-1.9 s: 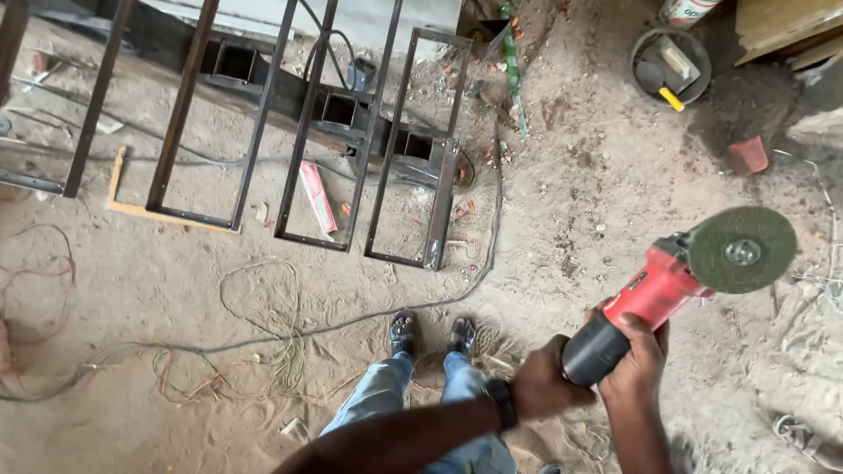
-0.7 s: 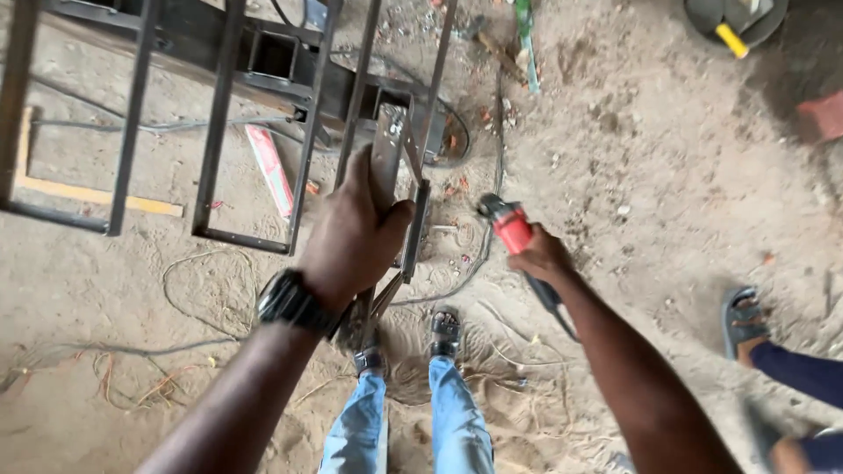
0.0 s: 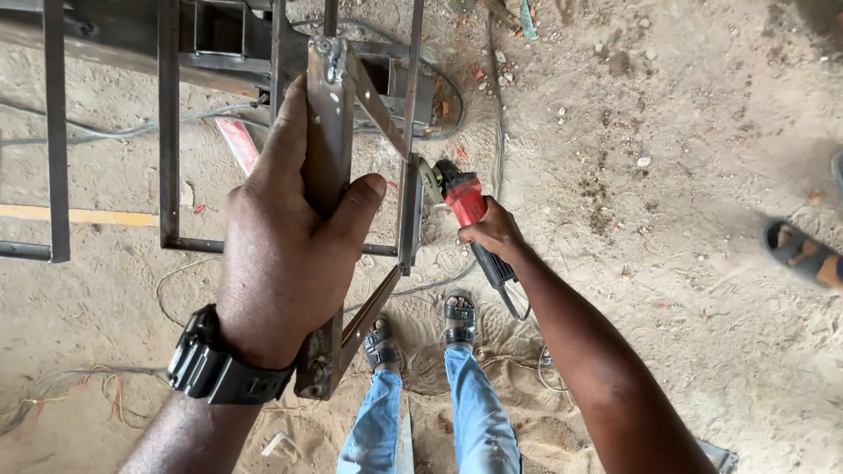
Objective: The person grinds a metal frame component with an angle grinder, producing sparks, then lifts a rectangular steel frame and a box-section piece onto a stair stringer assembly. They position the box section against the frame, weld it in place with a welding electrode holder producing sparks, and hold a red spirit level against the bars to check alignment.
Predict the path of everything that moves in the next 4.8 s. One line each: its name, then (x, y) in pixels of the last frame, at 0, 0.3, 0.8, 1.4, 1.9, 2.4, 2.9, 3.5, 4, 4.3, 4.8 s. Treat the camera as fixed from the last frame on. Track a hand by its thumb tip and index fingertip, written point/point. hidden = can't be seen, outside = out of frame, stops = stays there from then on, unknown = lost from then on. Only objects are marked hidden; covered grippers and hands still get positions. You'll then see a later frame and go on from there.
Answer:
red angle grinder: (470, 211) (467, 210) (466, 211) (465, 208) (464, 204) (464, 201) (462, 197) (484, 251) (496, 265) (489, 277) (492, 263)
rectangular steel frame with two crossbars: (395, 215) (393, 215) (394, 216) (386, 218) (385, 224) (346, 242) (320, 241) (282, 248) (295, 260) (300, 271) (298, 251)
left hand: (374, 185)/(293, 80) (377, 181)/(297, 79) (380, 178)/(298, 73) (379, 181)/(297, 76) (381, 181)/(296, 77) (383, 188)/(294, 93) (378, 192)/(289, 95) (370, 195)/(275, 91) (380, 205)/(297, 101) (378, 215)/(300, 110) (381, 200)/(300, 98)
right hand: (464, 242)/(475, 211) (459, 243)/(472, 213) (458, 242)/(470, 211) (459, 239)/(473, 209) (457, 235)/(472, 208) (455, 235)/(468, 211) (455, 227)/(463, 206) (447, 218)/(457, 208) (450, 213)/(455, 199) stops

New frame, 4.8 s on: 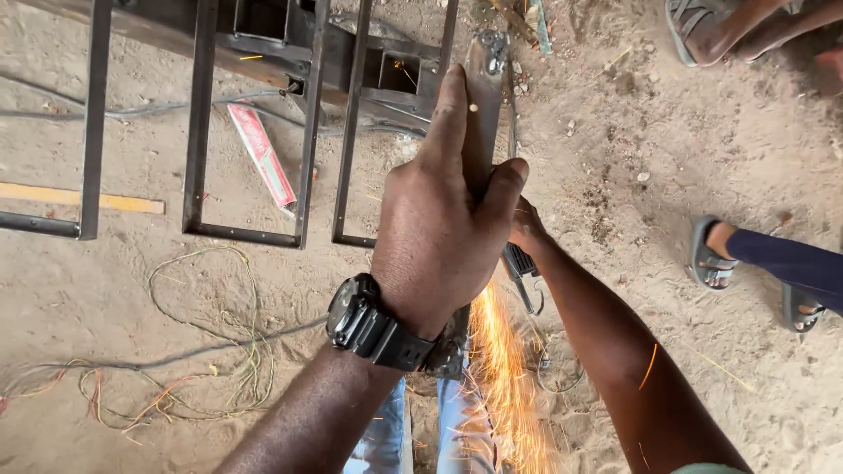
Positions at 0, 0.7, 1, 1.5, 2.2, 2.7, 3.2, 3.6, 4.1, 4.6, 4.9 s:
red angle grinder: (518, 258) (519, 261) (514, 251) (511, 249) (510, 252) (515, 238) (512, 213) (509, 209) stops
rectangular steel frame with two crossbars: (474, 200) (477, 200) (476, 196) (472, 199) (470, 203) (480, 186) (458, 203) (458, 205) stops
left hand: (517, 166)/(448, 64) (521, 164)/(452, 62) (522, 167)/(449, 64) (520, 168)/(448, 65) (517, 170)/(447, 66) (535, 158)/(460, 50) (479, 132)/(454, 91) stops
right hand: (479, 208)/(482, 197) (481, 214)/(487, 204) (477, 210)/(481, 198) (473, 206)/(478, 199) (478, 211)/(477, 200) (513, 276)/(529, 254) (502, 244)/(517, 215) (497, 239)/(510, 215) stops

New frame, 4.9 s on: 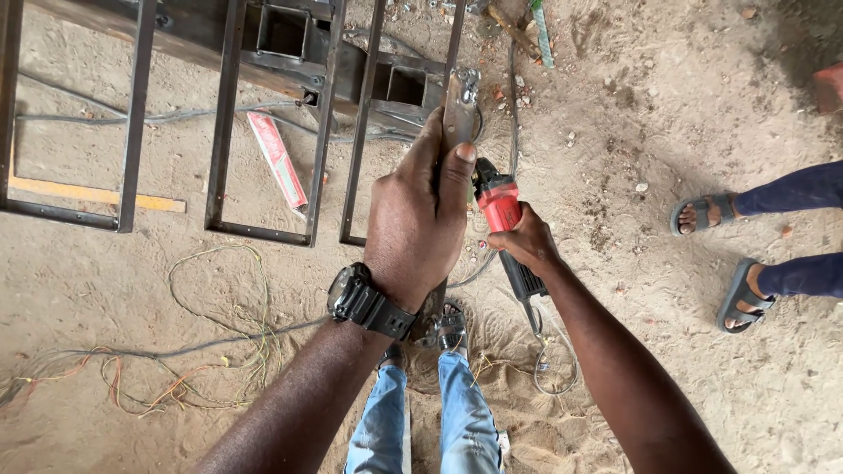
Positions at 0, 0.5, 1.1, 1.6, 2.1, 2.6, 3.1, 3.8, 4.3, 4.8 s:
left hand: (465, 145)/(445, 105) (465, 151)/(440, 114) (459, 158)/(435, 120) (463, 162)/(440, 121) (461, 161)/(438, 121) (461, 161)/(438, 119) (461, 161)/(436, 118) (456, 147)/(429, 105) (460, 155)/(431, 111) (451, 149)/(418, 103)
right hand: (493, 243)/(507, 217) (487, 243)/(501, 220) (483, 238)/(500, 217) (483, 237)/(494, 221) (482, 235)/(493, 225) (481, 236)/(497, 221) stops

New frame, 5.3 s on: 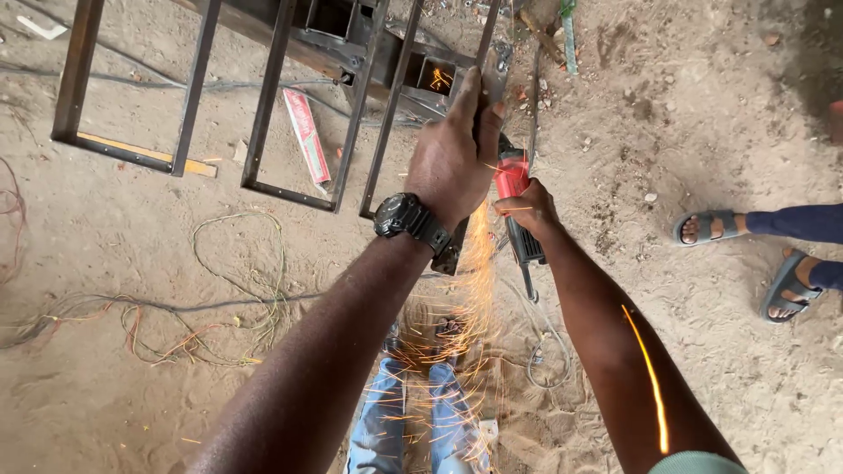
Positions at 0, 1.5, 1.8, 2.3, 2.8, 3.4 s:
red angle grinder: (512, 182) (512, 203) (511, 202) (506, 170) (532, 241) (716, 290)
rectangular steel frame with two crossbars: (473, 158) (468, 163) (467, 161) (468, 153) (483, 161) (516, 181)
left hand: (497, 106)/(469, 68) (492, 101)/(466, 60) (493, 106)/(464, 64) (498, 107)/(469, 60) (507, 107)/(478, 63) (553, 215)/(572, 172)
right hand: (500, 211)/(517, 199) (501, 229)/(519, 212) (500, 228)/(520, 210) (494, 204)/(509, 182) (516, 267)/(527, 254) (690, 303)/(677, 297)

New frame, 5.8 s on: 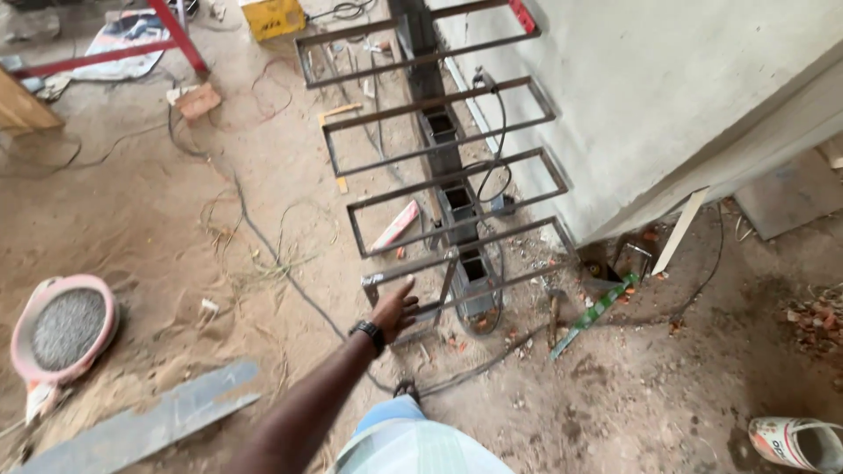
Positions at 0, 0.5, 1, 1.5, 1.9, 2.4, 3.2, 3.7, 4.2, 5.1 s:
rectangular steel frame with two crossbars: (414, 298) (421, 295) (420, 291) (483, 191) (482, 145) (527, 27) (515, 30) (532, 36) (537, 189) (508, 27)
left hand: (418, 286)/(412, 289) (408, 265)/(421, 268) (388, 287)/(402, 287) (425, 194)/(439, 200) (457, 53)/(485, 40) outside outside outside (379, 141)/(398, 145) (279, 25)/(301, 42)

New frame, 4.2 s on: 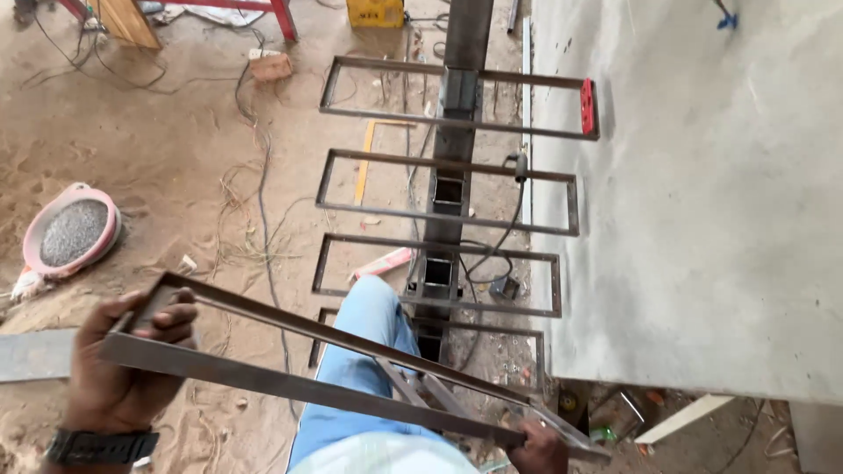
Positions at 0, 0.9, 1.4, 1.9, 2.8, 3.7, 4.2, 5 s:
rectangular steel frame with two crossbars: (395, 388) (445, 197) (468, 166) (472, 159) (464, 151) (473, 103) (504, 73) (442, 103)
left hand: (140, 290)/(186, 292) (159, 86)/(172, 114) (232, 122)/(246, 128) (234, 133)/(244, 143) (236, 141)/(260, 144) (424, 115)/(442, 126) (461, 80)/(453, 89) (396, 77)/(386, 78)
right hand: (502, 436)/(516, 432) (550, 239)/(563, 241) (556, 177)/(567, 176) (547, 161)/(556, 160) (537, 151)/(545, 146) (538, 127)/(544, 131) (556, 115)/(544, 123) (547, 124)/(526, 130)

